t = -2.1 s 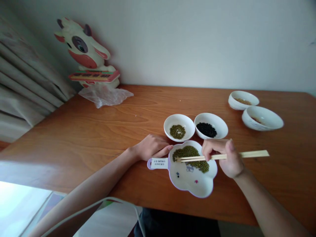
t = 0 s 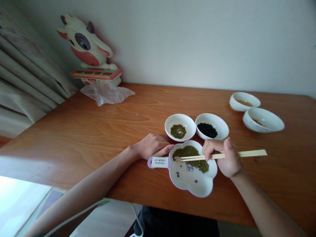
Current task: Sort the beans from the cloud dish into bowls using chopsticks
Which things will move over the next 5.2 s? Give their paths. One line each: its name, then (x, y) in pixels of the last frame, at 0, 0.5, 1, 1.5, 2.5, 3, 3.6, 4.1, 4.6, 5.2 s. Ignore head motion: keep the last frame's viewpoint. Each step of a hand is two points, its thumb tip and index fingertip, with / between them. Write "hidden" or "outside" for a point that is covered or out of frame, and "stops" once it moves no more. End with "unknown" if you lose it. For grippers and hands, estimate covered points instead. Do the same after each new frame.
pair of wooden chopsticks: (223, 156) (221, 155) (219, 153) (220, 152) (223, 156) (223, 156) (220, 157) (215, 154) (217, 152) (225, 154)
right hand: (227, 139)/(209, 162) (224, 140)/(207, 163) (218, 136)/(205, 159) (233, 134)/(211, 159) (223, 142)/(209, 164) (224, 141)/(208, 164) (217, 147)/(208, 164) (206, 144)/(204, 159) (216, 135)/(203, 160) (230, 137)/(210, 162)

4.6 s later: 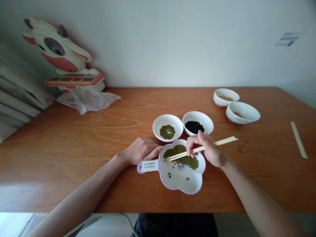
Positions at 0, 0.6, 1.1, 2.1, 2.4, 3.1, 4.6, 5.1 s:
pair of wooden chopsticks: (202, 148) (209, 149) (209, 151) (210, 150) (212, 151) (211, 152) (221, 143) (214, 145)
right hand: (199, 132)/(191, 157) (212, 132)/(197, 158) (209, 135)/(196, 161) (213, 134)/(198, 161) (212, 136)/(200, 161) (210, 138)/(197, 162) (232, 119)/(216, 149) (215, 126)/(204, 154)

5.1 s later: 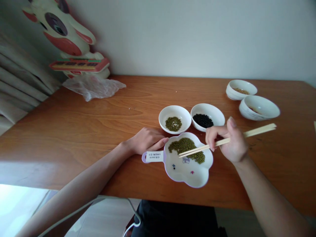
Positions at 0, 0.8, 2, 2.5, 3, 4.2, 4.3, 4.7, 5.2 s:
pair of wooden chopsticks: (227, 141) (227, 146) (245, 141) (237, 147) (239, 149) (235, 145) stops
right hand: (231, 119)/(213, 149) (229, 128)/(214, 155) (249, 122)/(231, 152) (248, 126)/(233, 159) (242, 129)/(230, 162) (246, 124)/(226, 153) (247, 123)/(230, 155) (247, 123)/(227, 153) (240, 129)/(223, 158)

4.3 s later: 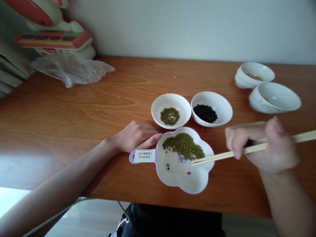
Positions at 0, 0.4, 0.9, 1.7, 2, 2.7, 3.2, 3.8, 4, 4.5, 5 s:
pair of wooden chopsticks: (255, 149) (255, 147) (253, 150) (251, 155) (250, 155) (257, 139) (252, 149) (253, 149) (253, 150) stops
right hand: (273, 119)/(241, 161) (273, 119)/(235, 158) (262, 127)/(229, 164) (266, 137)/(228, 170) (259, 134)/(228, 169) outside/(252, 144) (282, 124)/(224, 161) (283, 126)/(226, 161) (281, 127)/(225, 162) (280, 132)/(224, 165) (279, 130)/(224, 164)

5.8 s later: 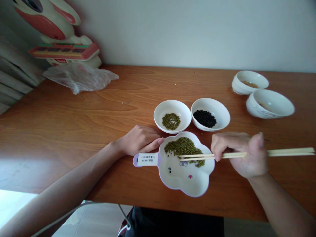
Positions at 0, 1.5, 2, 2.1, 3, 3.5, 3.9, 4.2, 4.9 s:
pair of wooden chopsticks: (247, 155) (256, 142) (254, 145) (254, 146) stops
left hand: (162, 142)/(153, 148) (161, 143)/(154, 148) (161, 143)/(154, 148) (161, 143)/(154, 148) (161, 143)/(154, 148) (157, 136)/(151, 143) (153, 127)/(146, 112) (164, 142)/(147, 96) (162, 135)/(160, 103)
right hand: (267, 136)/(221, 166) outside/(256, 148) (315, 135)/(234, 144) (313, 135)/(233, 144) (286, 128)/(228, 142) (282, 128)/(227, 143) (281, 128)/(227, 142) (280, 128)/(226, 143) (275, 128)/(226, 142)

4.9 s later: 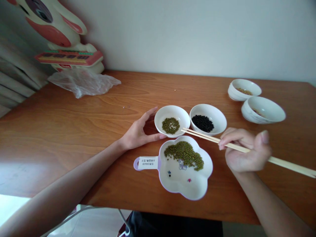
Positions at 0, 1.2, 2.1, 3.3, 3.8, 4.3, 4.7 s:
pair of wooden chopsticks: (249, 151) (250, 151) (234, 155) stops
left hand: (163, 138)/(160, 108) (163, 137)/(162, 111) (163, 149)/(163, 110) (163, 148)/(163, 110) (163, 147)/(160, 108) (139, 120)/(136, 129) (151, 154)/(152, 159)
right hand: (266, 133)/(223, 145) (268, 133)/(226, 145) (254, 136)/(212, 162) (261, 139)/(214, 160) (257, 137)/(212, 160) (252, 137)/(212, 160) (253, 137)/(213, 161)

